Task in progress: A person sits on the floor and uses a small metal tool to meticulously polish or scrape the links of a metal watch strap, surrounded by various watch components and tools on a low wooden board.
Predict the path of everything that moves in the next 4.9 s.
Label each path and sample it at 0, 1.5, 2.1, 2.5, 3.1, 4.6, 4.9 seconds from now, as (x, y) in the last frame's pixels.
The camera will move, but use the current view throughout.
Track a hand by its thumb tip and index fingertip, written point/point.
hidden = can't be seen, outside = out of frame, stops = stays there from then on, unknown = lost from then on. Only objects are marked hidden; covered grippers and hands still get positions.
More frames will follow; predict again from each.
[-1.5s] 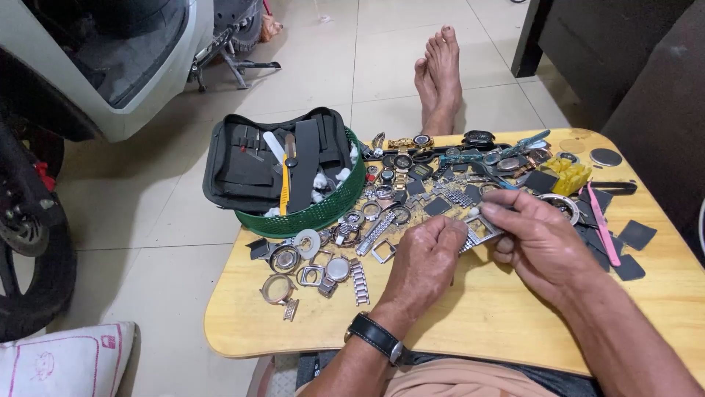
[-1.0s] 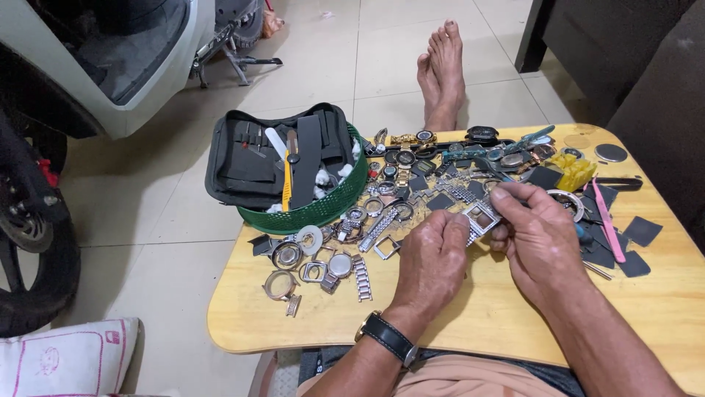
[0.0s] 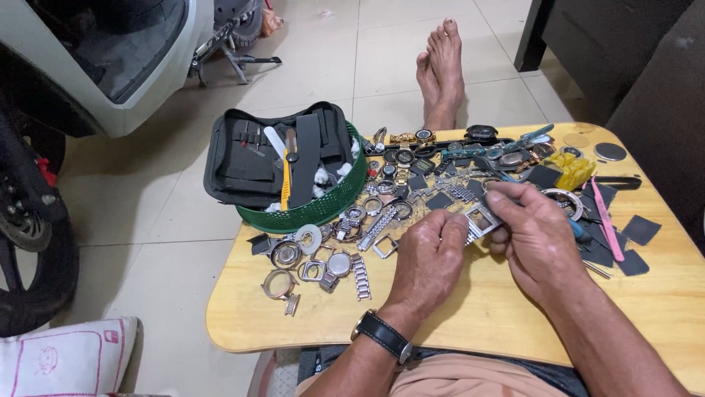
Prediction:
small dark gray sandpaper piece: (489, 204) (486, 209) (488, 207) (490, 207) (482, 204) (497, 203) (484, 220)
left hand: (459, 220)/(466, 241) (456, 218)/(462, 239) (453, 209)/(469, 235) (451, 212)/(464, 236) (464, 217)/(474, 242) (477, 224)/(481, 235) (465, 220)/(472, 228)
right hand: (493, 198)/(487, 188) (490, 204)/(494, 184) (474, 205)/(491, 186) (499, 193)/(507, 187) (487, 194)/(505, 185) (504, 196)/(505, 185) (488, 210)/(482, 192)

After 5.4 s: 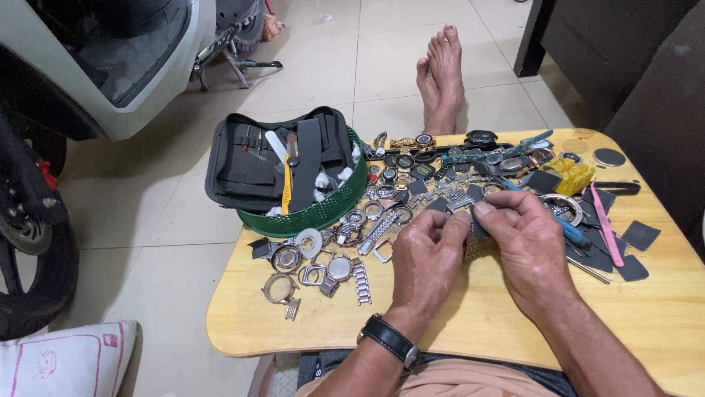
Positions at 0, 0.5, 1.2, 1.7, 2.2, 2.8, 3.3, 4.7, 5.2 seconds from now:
small dark gray sandpaper piece: (479, 223) (469, 240) (474, 221) (469, 229) (473, 224) (477, 217) (476, 228) hidden (481, 221)
left hand: (459, 217)/(460, 230) (443, 215)/(442, 214) (460, 224)/(462, 225) (455, 221)/(462, 236) (460, 222)/(465, 228) (468, 229)/(469, 235) (458, 231)/(463, 238) (451, 230)/(465, 239) (452, 227)/(466, 238)
right hand: (483, 206)/(490, 195) (461, 224)/(463, 208) (475, 210)/(488, 197) (476, 221)/(473, 204) (476, 214)/(474, 209) (480, 213)/(481, 197) (480, 221)/(474, 204) (464, 218)/(478, 195) (485, 209)/(492, 195)

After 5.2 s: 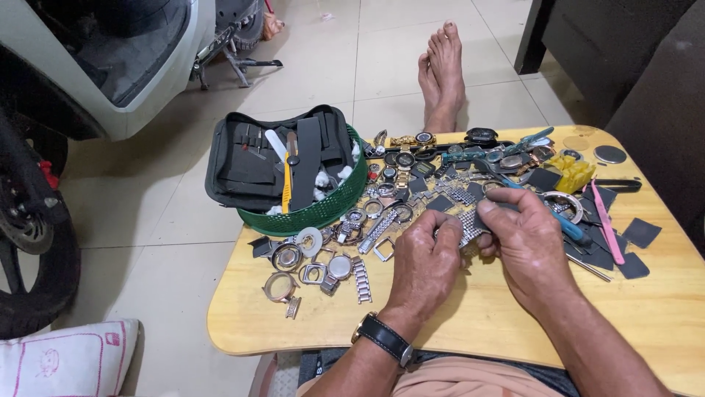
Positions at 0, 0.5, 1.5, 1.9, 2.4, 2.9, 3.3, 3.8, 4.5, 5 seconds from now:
silver square watch case with metal link strap: (468, 227) (467, 231) (477, 236) (474, 237) (465, 227) (467, 225) (459, 219) (455, 216) (457, 212) (464, 222)
small dark gray sandpaper piece: (481, 218) (483, 218) (485, 217) (471, 215) (471, 210) (476, 206) (475, 221) (464, 220) (468, 213) (476, 207)
left hand: (453, 225)/(467, 235) (457, 223)/(468, 240) (459, 234)/(476, 236) (455, 232)/(471, 242) (445, 222)/(461, 233) (445, 220)/(460, 231) (438, 217)/(455, 227) (438, 216)/(457, 226) (449, 217)/(460, 225) (448, 222)/(465, 227)
right hand: (485, 206)/(493, 193) (474, 213)/(476, 201) (486, 208)/(471, 189) (472, 204)/(477, 189) (473, 212)/(483, 191) (478, 209)/(483, 191) (477, 207)/(480, 196) (465, 208)/(474, 194) (473, 206)/(477, 195) (478, 205)/(483, 187)

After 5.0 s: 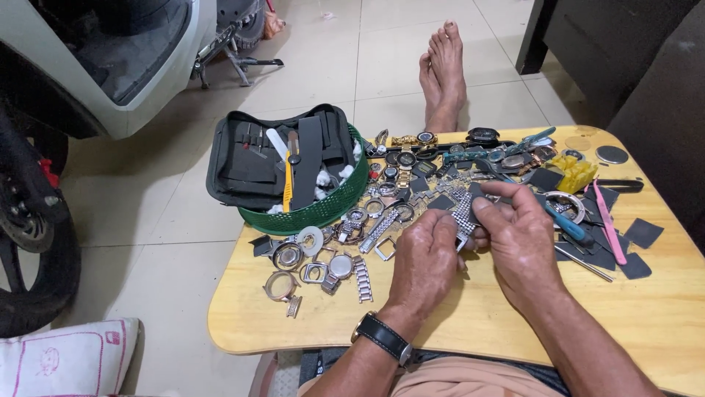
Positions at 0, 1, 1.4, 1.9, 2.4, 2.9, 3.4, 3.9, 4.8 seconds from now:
small dark gray sandpaper piece: (476, 206) hidden hidden (472, 204) (467, 227) (472, 214) (469, 213) (467, 218) hidden
left hand: (448, 221)/(465, 226) (446, 227)/(465, 227) (445, 235)/(467, 223) (452, 235)/(471, 226) (446, 227)/(462, 221) stops
right hand: (478, 204)/(483, 185) (464, 209)/(480, 183) (459, 213)/(475, 192) (470, 205)/(484, 188) (461, 216)/(480, 182) (473, 205)/(489, 184) (467, 206)/(476, 190) (460, 208)/(466, 193) (469, 216)/(467, 201)

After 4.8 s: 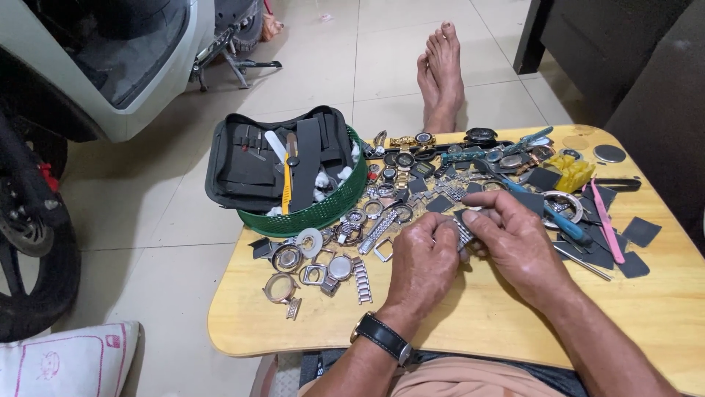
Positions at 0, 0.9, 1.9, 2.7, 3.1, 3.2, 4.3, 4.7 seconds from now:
right hand: (468, 218)/(466, 202) (471, 216)/(469, 197) (470, 214)/(473, 198) (464, 218)/(482, 192) (455, 219)/(464, 199) (456, 222)/(465, 199) (468, 210)/(476, 197) (473, 207)/(479, 192)

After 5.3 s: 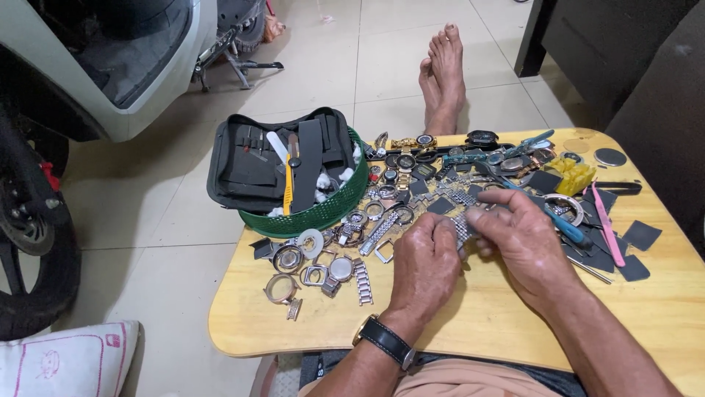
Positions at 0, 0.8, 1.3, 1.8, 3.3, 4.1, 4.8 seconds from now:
silver square watch case with metal link strap: (462, 228) (460, 215) (461, 218) (464, 223) (472, 233) (477, 242) (472, 237)
left hand: (442, 226)/(457, 234) (439, 224)/(451, 231) (445, 224)/(461, 234) (451, 225)/(465, 237) (457, 224)/(467, 234) (473, 249)/(467, 229) (468, 234)/(469, 229)
right hand: (469, 213)/(480, 194) (458, 223)/(474, 197) (465, 216)/(478, 197) (469, 216)/(480, 199) (480, 209)/(492, 193) (481, 206)/(493, 186) (482, 216)/(474, 194)

